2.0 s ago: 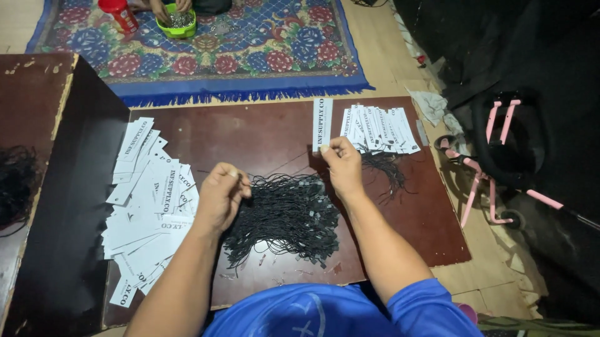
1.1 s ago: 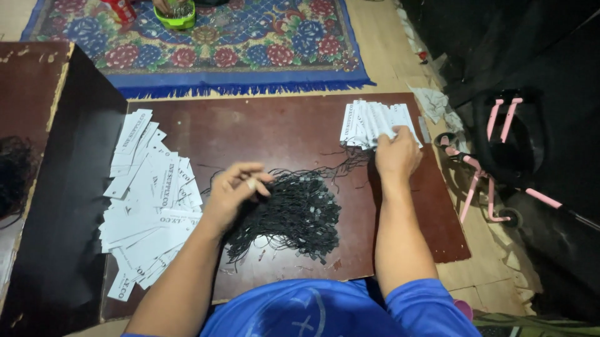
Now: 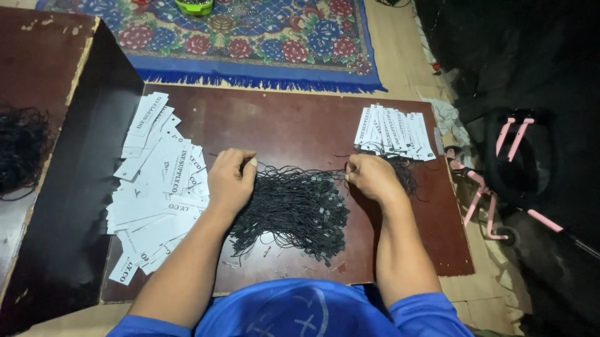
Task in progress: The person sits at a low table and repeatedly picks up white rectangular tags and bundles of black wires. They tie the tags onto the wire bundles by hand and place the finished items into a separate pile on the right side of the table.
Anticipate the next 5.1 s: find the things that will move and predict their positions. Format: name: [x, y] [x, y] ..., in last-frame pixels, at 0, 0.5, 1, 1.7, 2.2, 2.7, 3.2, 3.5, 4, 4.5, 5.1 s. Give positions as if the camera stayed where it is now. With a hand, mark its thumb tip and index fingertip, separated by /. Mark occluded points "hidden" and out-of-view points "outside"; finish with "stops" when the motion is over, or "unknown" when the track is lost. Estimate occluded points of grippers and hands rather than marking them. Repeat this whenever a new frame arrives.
left hand: [253, 160]/[255, 158] [253, 162]/[256, 159] [256, 164]/[258, 161] [258, 166]/[261, 163] [264, 170]/[266, 167] [265, 170]/[268, 167] [265, 170]/[267, 167] [265, 169]/[266, 168] [266, 171]/[269, 169] [274, 175]/[276, 173] [283, 180]/[287, 174]
right hand: [350, 180]/[351, 176] [350, 180]/[352, 176] [346, 177]/[351, 178] [347, 175]/[350, 177] [349, 165]/[349, 163] [340, 171]/[344, 172] [345, 171]/[343, 168] [345, 166]/[344, 162] [342, 166]/[345, 167] [355, 163]/[351, 162] [342, 165]/[335, 158]

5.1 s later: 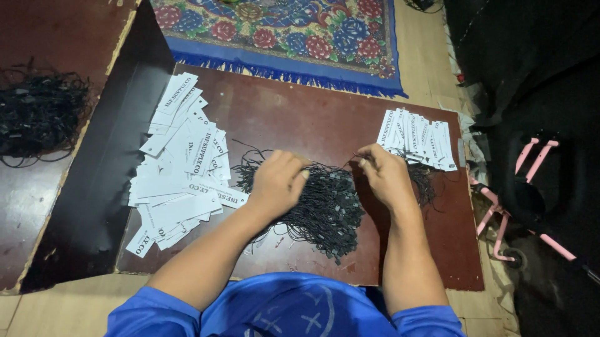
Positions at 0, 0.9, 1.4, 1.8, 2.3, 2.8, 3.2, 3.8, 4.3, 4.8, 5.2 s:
white printed tag: [199, 154] [199, 154] [199, 154] [199, 154] [199, 154] [199, 154] [199, 154] hidden hidden hidden [185, 124]
thin black tag string: [353, 163] [356, 157] [341, 144] [311, 147] [308, 155] [308, 169] [310, 173] [311, 172] [302, 173] [304, 174] [309, 169]
left hand: [305, 171]/[310, 166] [354, 165]/[356, 151] [311, 139]/[314, 141] [274, 141]/[271, 142] [272, 144]/[270, 146] [308, 170]/[313, 162] [311, 174]/[318, 146] [254, 140]/[250, 134] [206, 144]/[201, 141] [193, 137]/[194, 138] [198, 130]/[200, 130]
right hand: [365, 164]/[358, 155] [363, 156]/[360, 153] [370, 151]/[368, 149] [349, 157]/[348, 156] [349, 154]/[345, 147] [312, 176]/[310, 155] [309, 177]/[306, 174] [314, 168]/[314, 171] [309, 172]/[307, 174] [310, 171]/[309, 170] [317, 165]/[316, 163]

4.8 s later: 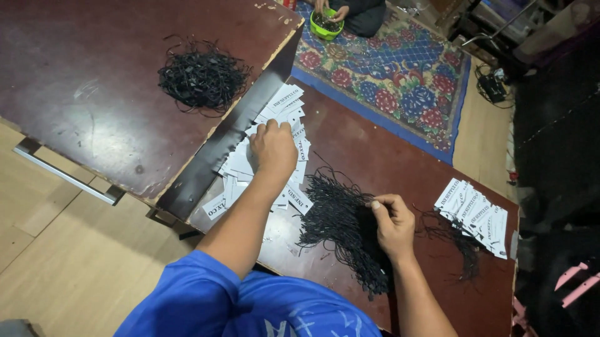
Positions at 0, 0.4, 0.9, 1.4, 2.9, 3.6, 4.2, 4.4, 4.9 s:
white printed tag: hidden [297, 124] [362, 153] [369, 180] [367, 185] [363, 196] stops
thin black tag string: [368, 202] [374, 200] [382, 186] [377, 193] stops
left hand: [285, 136]/[286, 137] [295, 132]/[296, 133] [355, 161]/[364, 146] [372, 188]/[378, 185] [370, 191]/[365, 197] [367, 190]/[371, 183] [366, 193]/[377, 185] stops
right hand: [375, 202]/[374, 201] [383, 199]/[383, 197] [390, 182]/[389, 175] [381, 192]/[380, 187] [374, 194]/[374, 196] [385, 189]/[384, 191] stops

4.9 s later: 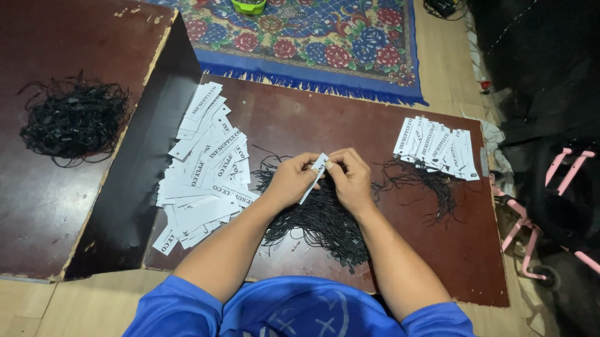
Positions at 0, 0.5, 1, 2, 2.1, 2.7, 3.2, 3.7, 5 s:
white printed tag: [314, 177] [311, 181] [311, 184] [314, 186] [314, 186] [315, 190] [313, 191] [312, 191] [307, 188]
left hand: [315, 172]/[326, 159] [319, 168]/[326, 158] [315, 162]/[324, 165] [315, 168]/[318, 167] stops

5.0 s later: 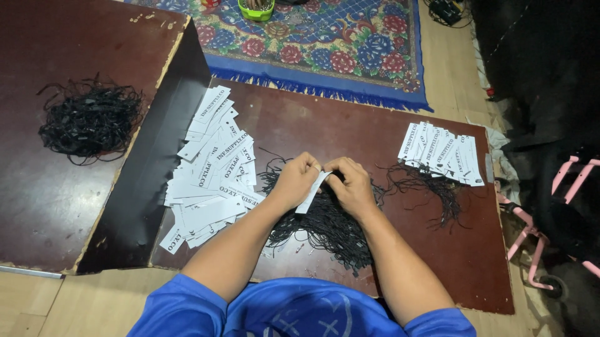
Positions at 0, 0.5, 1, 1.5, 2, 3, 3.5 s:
white printed tag: [311, 191] [342, 140] [373, 126] [414, 125] [468, 151] [469, 159] [469, 159]
thin black tag string: [322, 170] [322, 154] [351, 163] [398, 171] [441, 183] hidden hidden
left hand: [316, 168]/[319, 173] [299, 150]/[301, 151] [302, 160]/[303, 162] [344, 210]/[357, 199] [339, 198]/[347, 186] [328, 190]/[337, 185] [329, 192]/[336, 185]
right hand: [326, 175]/[326, 171] [345, 161]/[345, 159] [369, 150]/[370, 150] [414, 150]/[421, 143] [465, 169]/[472, 163] [416, 201]/[404, 190] [415, 207]/[406, 198]

